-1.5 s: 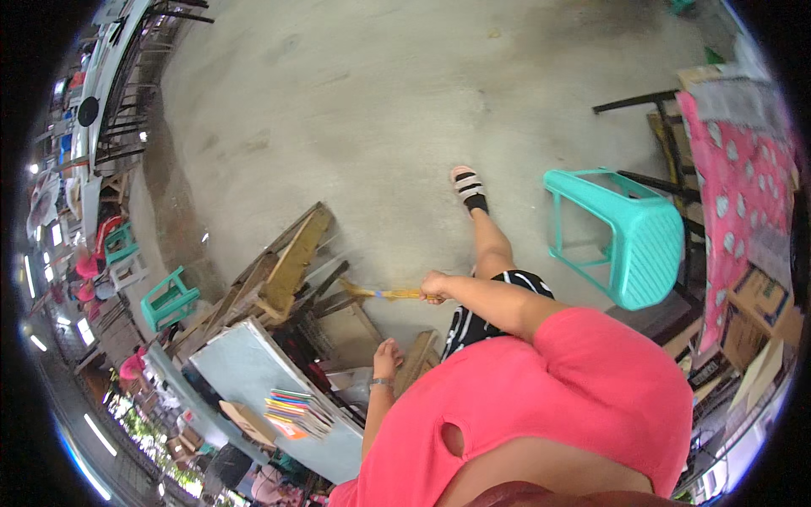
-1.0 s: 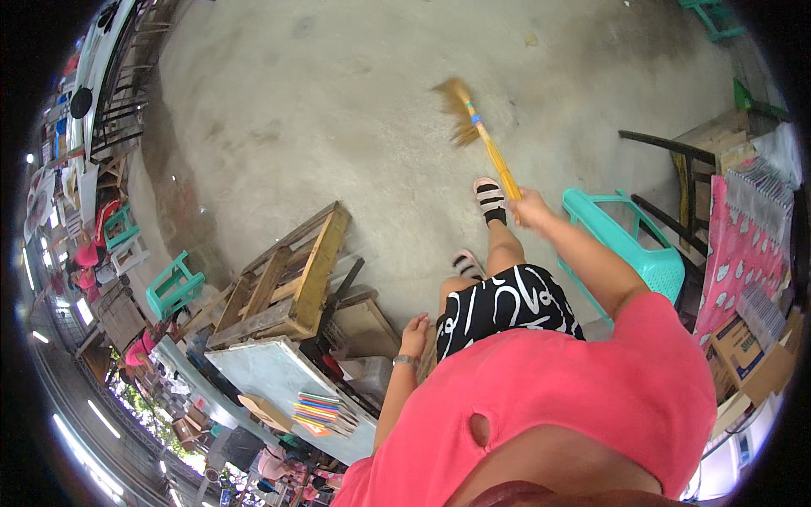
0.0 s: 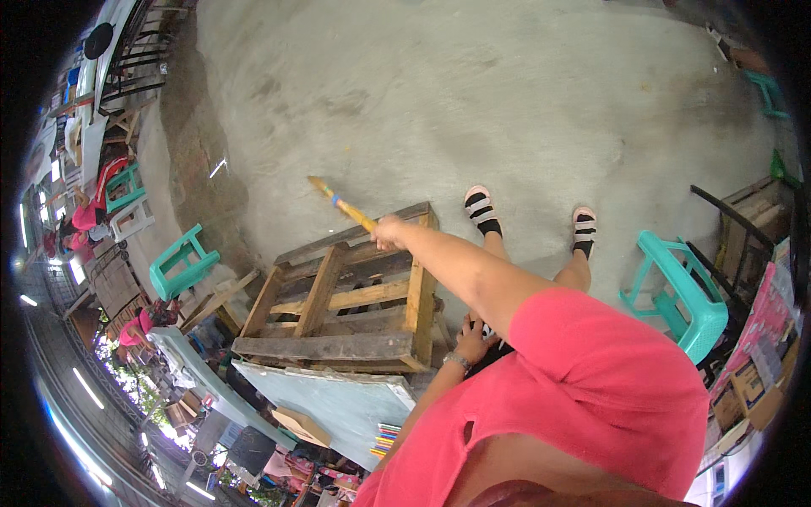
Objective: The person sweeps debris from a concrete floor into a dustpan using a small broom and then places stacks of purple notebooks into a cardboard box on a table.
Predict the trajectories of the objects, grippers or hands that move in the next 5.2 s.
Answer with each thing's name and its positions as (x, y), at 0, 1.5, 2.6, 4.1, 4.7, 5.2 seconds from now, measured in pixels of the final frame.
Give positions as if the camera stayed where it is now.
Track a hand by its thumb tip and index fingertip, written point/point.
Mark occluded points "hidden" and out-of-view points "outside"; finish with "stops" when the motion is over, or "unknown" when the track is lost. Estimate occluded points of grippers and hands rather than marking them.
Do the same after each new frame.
small yellow-handled grass broom: (347, 209) (346, 219) (393, 184) (586, 117) (622, 77) (469, 99)
left hand: (496, 337)/(481, 310) (502, 333)/(485, 315) (485, 308)/(467, 281) (535, 197)/(516, 181) (510, 209)/(490, 197) (489, 159)/(470, 150)
right hand: (370, 235)/(372, 237) (385, 241)/(389, 243) (454, 220)/(454, 213) (607, 181)/(604, 177) (648, 147)/(645, 147) (496, 126)/(493, 133)

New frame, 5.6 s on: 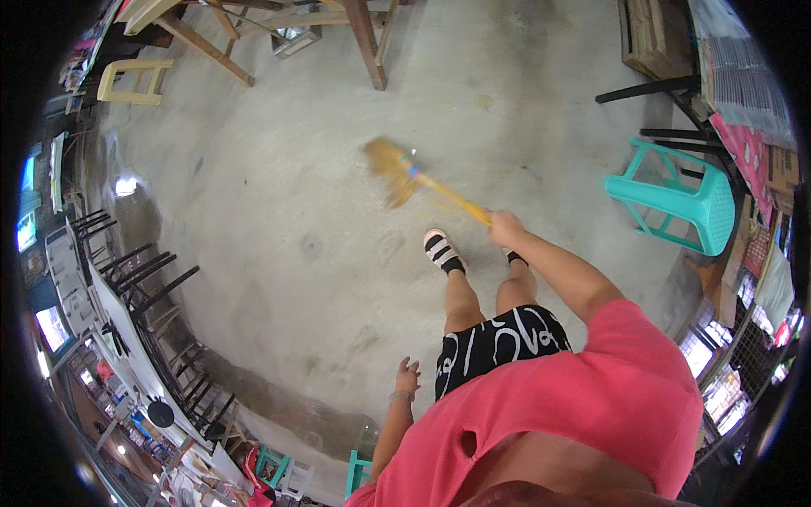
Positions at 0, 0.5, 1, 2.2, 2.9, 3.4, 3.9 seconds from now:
small yellow-handled grass broom: (427, 181) (357, 270) (355, 207) (205, 176) (195, 115) (175, 163) (193, 178)
left hand: (419, 364)/(409, 359) (404, 348)/(398, 341) (391, 335)/(388, 329) (279, 283)/(288, 285) (208, 247)/(215, 246) (204, 251)/(211, 252) (207, 242)/(213, 241)
right hand: (492, 227)/(487, 215) (395, 272)/(392, 268) (424, 285)/(425, 263) (226, 195)/(230, 191) (195, 145)/(200, 144) (179, 194)/(185, 194) (202, 214)/(215, 198)

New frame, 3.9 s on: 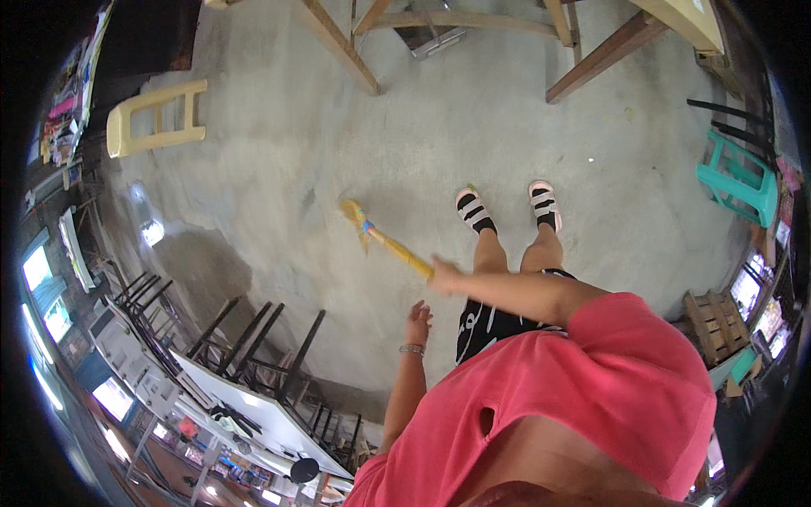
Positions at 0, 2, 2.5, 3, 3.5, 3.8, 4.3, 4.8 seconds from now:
small yellow-handled grass broom: (384, 240) (477, 107) (526, 106) (508, 236) (586, 152) (550, 151) (602, 190) (630, 219)
left hand: (427, 309)/(424, 302) outside/(700, 4) (665, 29)/(703, 22) (658, 18)/(692, 6) (655, 20)/(685, 3) (664, 21)/(695, 5) (644, 8)/outside (631, 8)/outside
right hand: (431, 283)/(433, 258) (482, 154)/(477, 157) (539, 155)/(535, 148) (548, 279)/(542, 269) (622, 241)/(619, 224) (571, 205)/(567, 197) (626, 238)/(620, 229) (605, 318)/(619, 300)

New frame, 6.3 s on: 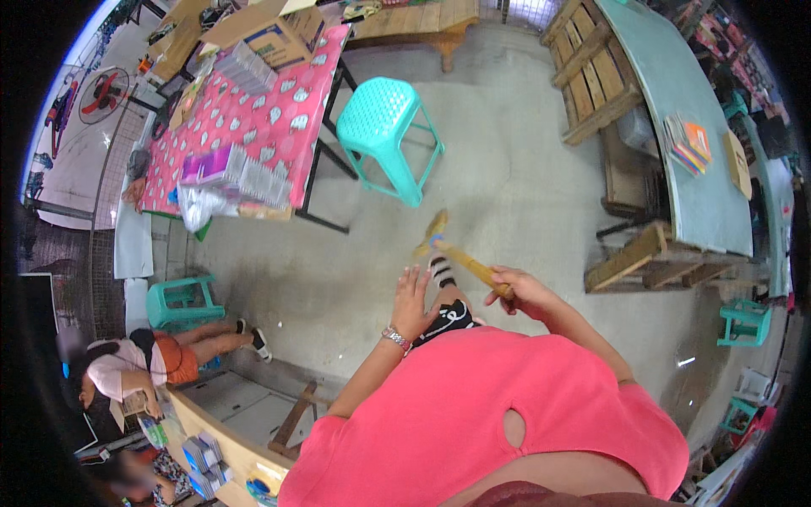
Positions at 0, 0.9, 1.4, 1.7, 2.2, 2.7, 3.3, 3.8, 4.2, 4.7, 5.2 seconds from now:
small yellow-handled grass broom: (459, 256) (409, 91) (384, 88) (372, 87) (396, 65) (425, 42) (441, 40) (471, 63) (481, 75) (476, 162) (320, 285)
left hand: (436, 303)/(426, 269) (420, 98)/(411, 100) (396, 86)/(392, 91) (381, 81)/(378, 86) (402, 57)/(400, 61) (424, 43)/(421, 46) (437, 38)/(437, 44) (471, 60)/(471, 63) (476, 71)/(474, 74) (479, 166)/(476, 174) (384, 334)/(373, 347)
right hand: (498, 274)/(488, 274) outside outside outside outside outside outside outside (415, 27)/(422, 37) (435, 114)/(438, 139) (325, 249)/(330, 255)

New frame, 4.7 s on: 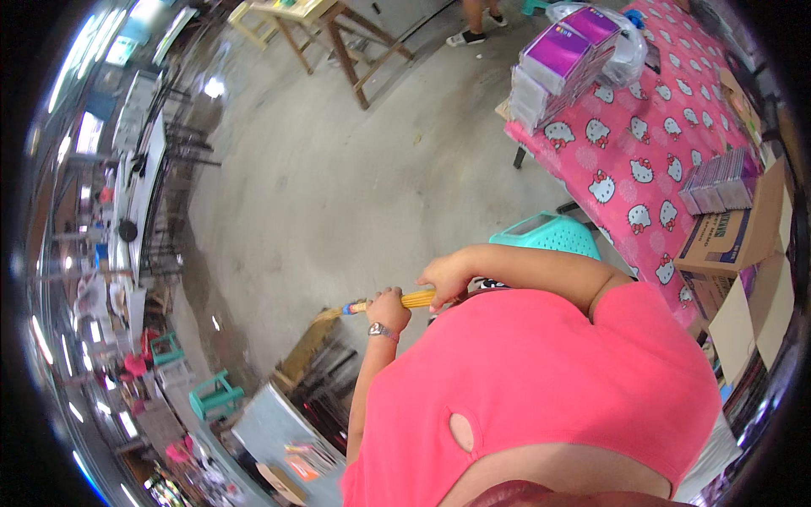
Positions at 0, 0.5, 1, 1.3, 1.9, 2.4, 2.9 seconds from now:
small yellow-handled grass broom: (387, 302) (401, 107) (501, 25) (533, 5) outside outside outside
left hand: (400, 305)/(400, 297) (343, 139)/(344, 125) (459, 20)/(469, 15) (441, 14)/(447, 14) outside outside outside
right hand: (436, 310)/(426, 293) (421, 128)/(425, 129) (475, 45)/(484, 49) (505, 19)/(515, 26) outside outside outside

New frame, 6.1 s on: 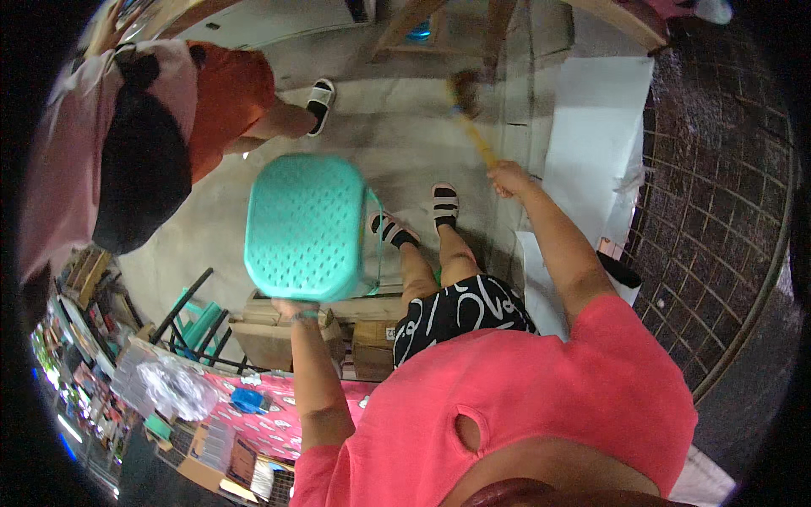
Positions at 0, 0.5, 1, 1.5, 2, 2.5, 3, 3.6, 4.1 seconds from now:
small yellow-handled grass broom: (471, 129) (439, 88) (346, 177) (278, 306) (367, 323) (309, 293) (351, 276) (388, 349) (460, 337)
teal plastic stool: (310, 228) (407, 186) (394, 152) (282, 292) stops
left hand: (274, 279)/(285, 257) (356, 192)/(387, 182) (380, 159)/(385, 149) (312, 380)/(302, 378) (301, 374)/(300, 374) (303, 377)/(303, 377) (351, 339)/(347, 340) (502, 341)/(502, 343) (512, 326)/(511, 328)
right hand: (492, 171)/(492, 162) (590, 160)/(574, 114) (438, 210)/(439, 195) (315, 306)/(315, 293) (368, 293)/(370, 283) (311, 263)/(312, 255) (339, 244)/(338, 237) (378, 320)/(374, 316) (477, 331)/(478, 328)

